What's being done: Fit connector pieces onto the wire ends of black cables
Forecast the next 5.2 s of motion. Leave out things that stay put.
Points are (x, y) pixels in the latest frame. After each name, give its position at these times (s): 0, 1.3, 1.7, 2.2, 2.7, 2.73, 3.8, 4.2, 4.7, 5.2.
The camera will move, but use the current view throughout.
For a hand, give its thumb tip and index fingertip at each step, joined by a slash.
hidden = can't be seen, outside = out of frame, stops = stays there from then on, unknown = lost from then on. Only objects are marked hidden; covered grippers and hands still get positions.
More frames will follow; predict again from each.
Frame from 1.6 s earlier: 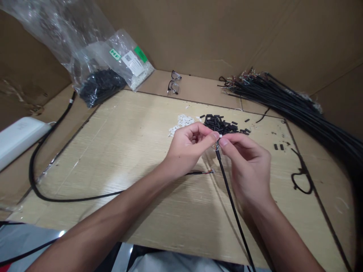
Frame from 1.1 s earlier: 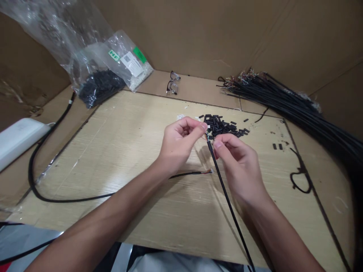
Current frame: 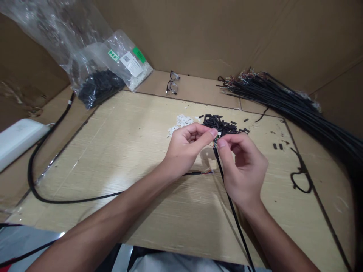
left hand: (229, 131)/(215, 138) (226, 133)/(216, 137) (226, 132)/(215, 137) (227, 134)/(216, 138) (220, 135)/(213, 142) (220, 135)/(213, 142) (221, 135)/(214, 140) (228, 134)/(213, 139) stops
right hand: (220, 141)/(219, 145) (216, 137)/(215, 142) (215, 137)/(215, 142) (215, 138)/(215, 142) (217, 139)/(217, 145) (218, 139)/(217, 145) (216, 138)/(216, 146) (215, 140)/(213, 146) (212, 139)/(208, 142) (213, 140)/(211, 143)

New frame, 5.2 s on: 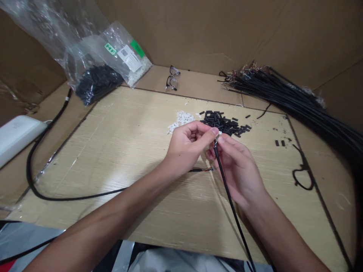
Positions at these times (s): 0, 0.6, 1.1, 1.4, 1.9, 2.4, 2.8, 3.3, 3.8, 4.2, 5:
small white connector housing: (220, 133) (220, 134) (219, 129) (219, 128) (222, 126) (225, 124) (221, 125) (217, 130) (215, 130) (214, 129) (212, 126)
left hand: (231, 129)/(215, 137) (230, 134)/(214, 139) (230, 126)/(215, 135) (225, 126)/(214, 131) (215, 130)/(215, 132) (219, 135)/(216, 132) (220, 136)/(216, 130) (229, 136)/(220, 131) (230, 135)/(217, 132) (232, 132)/(216, 131) (226, 129)/(215, 128)
right hand: (214, 136)/(212, 140) (217, 135)/(214, 141) (219, 134)/(218, 141) (215, 136)/(216, 143) (218, 133)/(220, 139) (221, 132)/(223, 138) (219, 133)/(220, 136) (215, 135)/(222, 136) (220, 137)/(229, 138) (219, 133)/(221, 135) (216, 135)/(218, 138)

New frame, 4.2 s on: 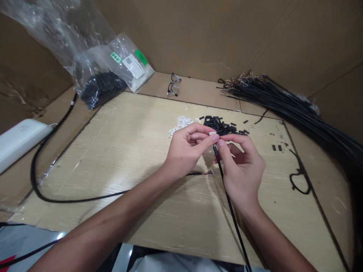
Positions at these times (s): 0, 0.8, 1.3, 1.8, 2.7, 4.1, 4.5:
small white connector housing: (213, 134) (211, 131) (210, 132) (210, 132) (214, 136) (218, 140) (218, 140)
left hand: (229, 138)/(215, 136) (224, 134)/(213, 133) (225, 135)/(212, 135) (224, 136)/(211, 134) (218, 138)/(216, 140) (220, 140)/(216, 148) (224, 139)/(216, 147)
right hand: (218, 138)/(220, 140) (215, 140)/(217, 143) (218, 142)/(218, 145) (216, 142)/(216, 144) (220, 141)/(220, 144) (223, 145)/(221, 148) (222, 143)/(219, 148)

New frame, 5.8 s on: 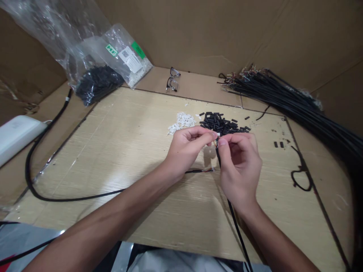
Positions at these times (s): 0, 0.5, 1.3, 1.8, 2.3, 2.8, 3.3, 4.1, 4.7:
left hand: (220, 135)/(218, 139) (221, 135)/(219, 138) (224, 134)/(217, 139) (223, 135)/(216, 139) (227, 138)/(215, 141) (226, 138)/(214, 141) (226, 142)/(214, 142) (229, 139)/(213, 141) (224, 138)/(214, 141)

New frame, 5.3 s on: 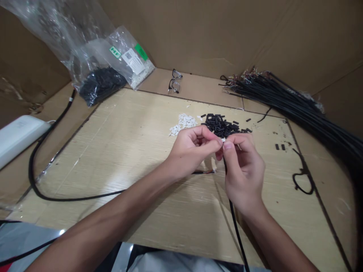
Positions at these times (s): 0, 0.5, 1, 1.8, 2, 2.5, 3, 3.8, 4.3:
black cable: (232, 208) (236, 208) (235, 208) (234, 209) (233, 212) (234, 217) (234, 217) (232, 216) (233, 208)
left hand: (237, 146)/(216, 146) (234, 142)/(219, 144) (229, 139)/(217, 143) (227, 139)/(217, 141) (227, 140)/(215, 142) (232, 140)/(215, 144) (234, 141)/(217, 146) (234, 145)/(217, 149) (223, 135)/(215, 138)
right hand: (225, 141)/(223, 148) (222, 139)/(218, 148) (221, 140)/(219, 150) (223, 141)/(222, 146) (225, 142)/(224, 147) (228, 145)/(225, 149) (228, 145)/(225, 148) (230, 144)/(226, 149) (230, 139)/(229, 143)

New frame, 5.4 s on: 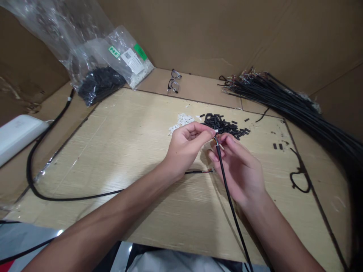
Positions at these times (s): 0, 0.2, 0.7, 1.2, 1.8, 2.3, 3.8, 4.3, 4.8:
black cable: (231, 207) (231, 207) (230, 207) (230, 207) (232, 207) (231, 212) (233, 216) (233, 214) (232, 208)
left hand: (218, 133)/(212, 136) (217, 132)/(212, 136) (214, 130)/(210, 134) (214, 130)/(210, 134) (222, 135)/(215, 138) (223, 136)/(212, 144) (218, 136)/(205, 148) (218, 140)/(209, 148) (218, 138)/(209, 142)
right hand: (225, 136)/(221, 140) (223, 135)/(218, 140) (218, 139)/(218, 142) (217, 139)/(218, 144) (224, 138)/(224, 141) (226, 142)/(224, 146) (224, 143)/(219, 146) (223, 143)/(219, 147) (221, 140)/(220, 142)

